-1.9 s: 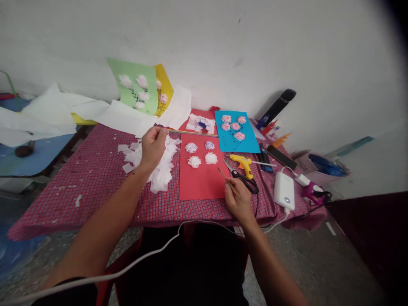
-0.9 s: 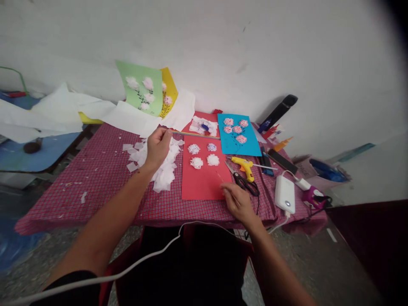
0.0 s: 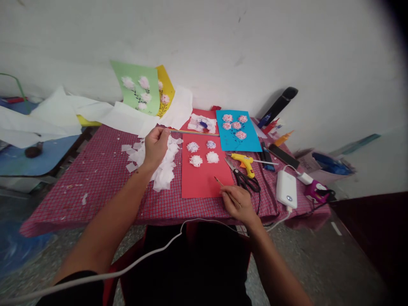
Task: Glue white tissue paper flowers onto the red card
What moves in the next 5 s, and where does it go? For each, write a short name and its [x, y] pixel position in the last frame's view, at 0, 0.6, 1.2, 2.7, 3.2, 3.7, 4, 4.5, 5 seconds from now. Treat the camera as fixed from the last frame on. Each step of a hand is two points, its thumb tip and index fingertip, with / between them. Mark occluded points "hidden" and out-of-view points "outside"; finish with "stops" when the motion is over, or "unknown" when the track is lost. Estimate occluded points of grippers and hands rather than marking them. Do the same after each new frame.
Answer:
thin wooden stick: [221, 184] [220, 184] [220, 184] [220, 180] [220, 175] [217, 176] [217, 174] [217, 176] [222, 176]
right hand: [225, 194]/[220, 191] [224, 194]/[220, 191] [223, 194]/[219, 192] [223, 194]/[216, 185] [222, 183]/[217, 178] [220, 185]/[215, 178] [219, 183]/[215, 176] [220, 186]/[216, 180] [223, 182]/[219, 181]

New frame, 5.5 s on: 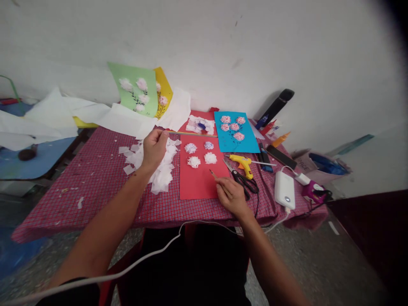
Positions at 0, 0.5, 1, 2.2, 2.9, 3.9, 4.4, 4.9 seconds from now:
right hand: [219, 187]/[214, 182] [220, 185]/[217, 182] [221, 185]/[216, 181] [215, 199]/[212, 187] [217, 194]/[213, 194] [217, 195]/[212, 194] stops

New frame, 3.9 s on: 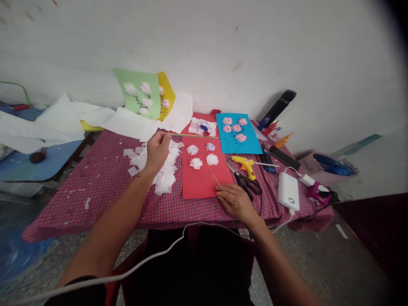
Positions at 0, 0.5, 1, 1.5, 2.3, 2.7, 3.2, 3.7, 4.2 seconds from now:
left hand: [169, 134]/[168, 141] [169, 134]/[169, 141] [170, 134]/[170, 141] [170, 135]/[170, 142] [165, 131]/[164, 137] [164, 130]/[163, 136] [161, 128]/[160, 135] stops

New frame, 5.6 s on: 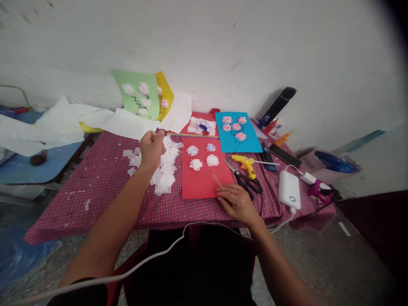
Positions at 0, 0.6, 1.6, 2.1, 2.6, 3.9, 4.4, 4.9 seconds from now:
left hand: [164, 130]/[155, 141] [164, 137]/[160, 129] [175, 154]/[174, 152] [175, 150]/[176, 153] [173, 142]/[173, 145] [170, 141]/[168, 140] stops
right hand: [220, 198]/[216, 196] [220, 200]/[216, 197] [221, 198]/[216, 196] [221, 198]/[217, 196] [223, 198]/[219, 189] [228, 194]/[224, 188] [228, 191]/[224, 186] [221, 182]/[216, 179]

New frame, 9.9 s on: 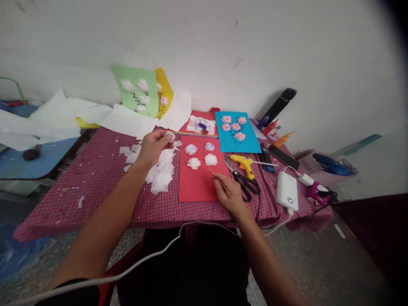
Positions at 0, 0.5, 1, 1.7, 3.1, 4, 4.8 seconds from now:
thin wooden stick: [212, 174] [212, 173] [213, 174] [230, 178] [227, 180] [229, 179] hidden
small white tissue paper piece: [170, 136] [170, 136] [171, 136] [171, 137] [187, 153] [190, 161] [192, 181]
left hand: [172, 136]/[171, 137] [172, 136]/[172, 137] [173, 136]/[172, 137] [173, 136]/[171, 138] [189, 154]/[187, 156] [192, 162]/[192, 164] [193, 184]/[195, 185]
right hand: [217, 183]/[212, 177] [217, 183]/[211, 176] [218, 182]/[213, 175] [234, 180]/[230, 181] [228, 187]/[224, 181] [229, 187]/[222, 180] [241, 180]/[238, 178]

